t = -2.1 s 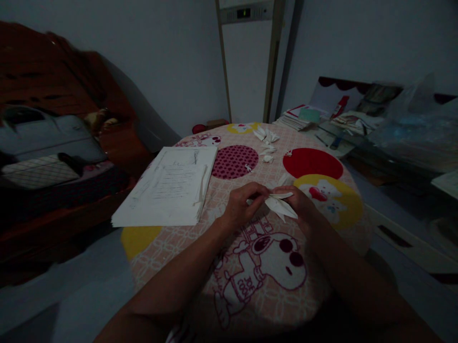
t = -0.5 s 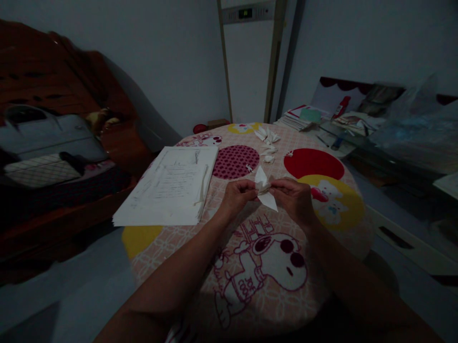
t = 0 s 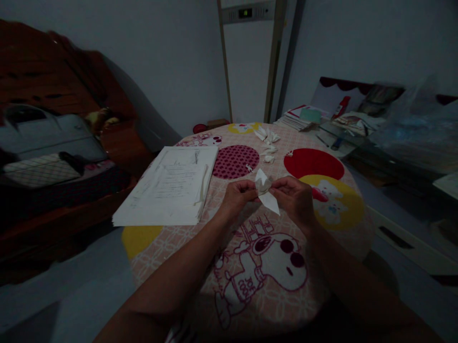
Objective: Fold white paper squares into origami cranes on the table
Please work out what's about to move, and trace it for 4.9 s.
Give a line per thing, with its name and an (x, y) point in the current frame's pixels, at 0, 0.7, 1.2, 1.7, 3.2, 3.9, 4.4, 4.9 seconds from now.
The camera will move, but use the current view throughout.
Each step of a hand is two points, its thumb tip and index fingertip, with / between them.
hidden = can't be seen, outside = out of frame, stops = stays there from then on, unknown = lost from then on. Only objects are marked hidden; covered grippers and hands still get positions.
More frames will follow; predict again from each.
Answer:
white paper origami crane: (266, 191) (269, 189) (269, 189) (269, 188) (267, 178) (267, 179) stops
left hand: (264, 191)/(259, 192) (264, 187)/(259, 186) (263, 185)/(261, 189) (266, 195)/(263, 189) (268, 188)/(267, 190) (267, 195)/(275, 187) (267, 193)/(272, 189) (265, 188)/(259, 177)

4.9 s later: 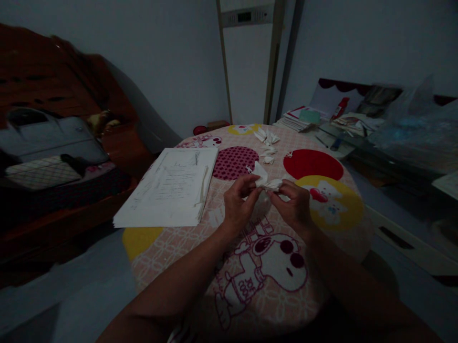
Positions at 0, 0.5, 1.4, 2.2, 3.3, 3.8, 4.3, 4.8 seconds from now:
white paper origami crane: (268, 182) (273, 187) (269, 197) (272, 192) (264, 194) (264, 188) (267, 188) (270, 187)
left hand: (265, 189)/(259, 178) (264, 190)/(267, 189) (269, 191)/(263, 196) (271, 198)/(268, 197) (269, 191)/(258, 198) (265, 189)/(258, 195) (267, 195)/(255, 188) (266, 195)/(261, 192)
right hand: (271, 192)/(267, 195) (269, 191)/(268, 195) (262, 204)/(264, 209) (267, 194)/(269, 203) (263, 203)/(273, 215) (263, 201)/(271, 213) (266, 196)/(266, 202) (267, 195)/(268, 203)

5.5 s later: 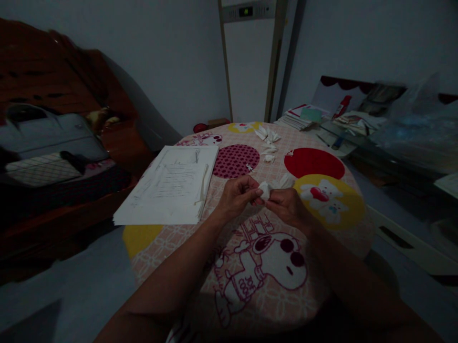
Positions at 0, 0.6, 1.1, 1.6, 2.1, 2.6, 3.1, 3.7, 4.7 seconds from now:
left hand: (266, 191)/(258, 192) (265, 187)/(259, 190) (265, 188)/(264, 186) (274, 195)/(266, 178) (268, 187)/(269, 178) (267, 185)/(263, 182) (264, 184)/(260, 187) (263, 186)/(257, 185) (265, 184)/(260, 180)
right hand: (263, 201)/(271, 212) (264, 197)/(268, 200) (272, 185)/(270, 195) (272, 187)/(279, 199) (273, 186)/(280, 200) (272, 186)/(269, 193) (272, 184)/(269, 186) (274, 184)/(271, 185) (274, 183)/(274, 188)

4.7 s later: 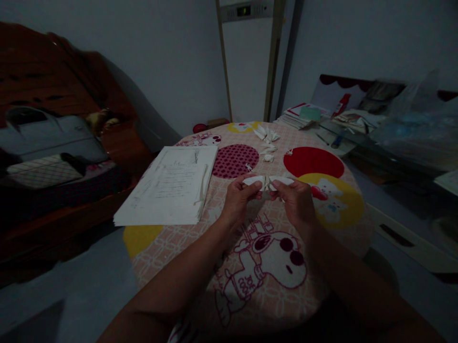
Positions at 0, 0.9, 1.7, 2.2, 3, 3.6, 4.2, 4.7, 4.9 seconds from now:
white paper origami crane: (266, 183) (266, 187) (266, 187) (263, 193) (261, 197) (263, 190) stops
left hand: (264, 183)/(259, 180) (265, 183)/(257, 191) (267, 183)/(259, 190) (264, 189)/(255, 195) (262, 193)/(254, 199) (258, 191)/(256, 189) (259, 185)/(253, 188) stops
right hand: (273, 182)/(273, 187) (271, 183)/(272, 189) (272, 182)/(273, 188) (267, 187)/(270, 195) (264, 195)/(266, 199) (267, 189)/(271, 187) (267, 184)/(273, 188) stops

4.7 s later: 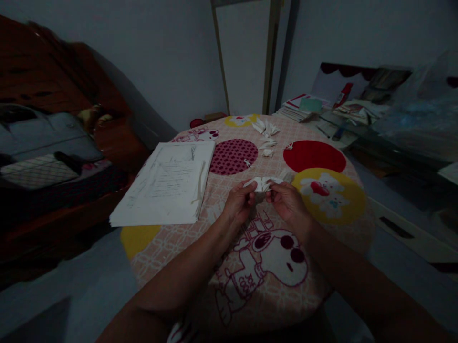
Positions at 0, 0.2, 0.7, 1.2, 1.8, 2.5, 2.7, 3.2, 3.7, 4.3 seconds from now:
left hand: (259, 183)/(253, 183) (258, 182)/(253, 182) (257, 182)/(253, 181) (257, 182)/(254, 181) (257, 182)/(253, 181) (252, 182)/(253, 178) stops

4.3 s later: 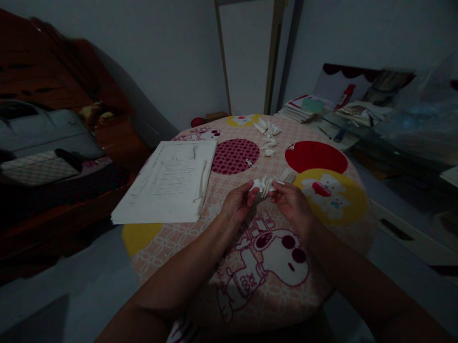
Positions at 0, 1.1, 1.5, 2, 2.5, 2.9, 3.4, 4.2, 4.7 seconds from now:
left hand: (251, 184)/(250, 184) (253, 186)/(251, 188) (248, 178)/(248, 179) (260, 188)/(258, 184) (259, 188)/(261, 188) (260, 188)/(260, 188) (259, 184)/(259, 191) stops
right hand: (270, 181)/(274, 182) (267, 183)/(269, 185) (266, 180)/(269, 187) (267, 182)/(270, 190) (260, 193)/(264, 188) stops

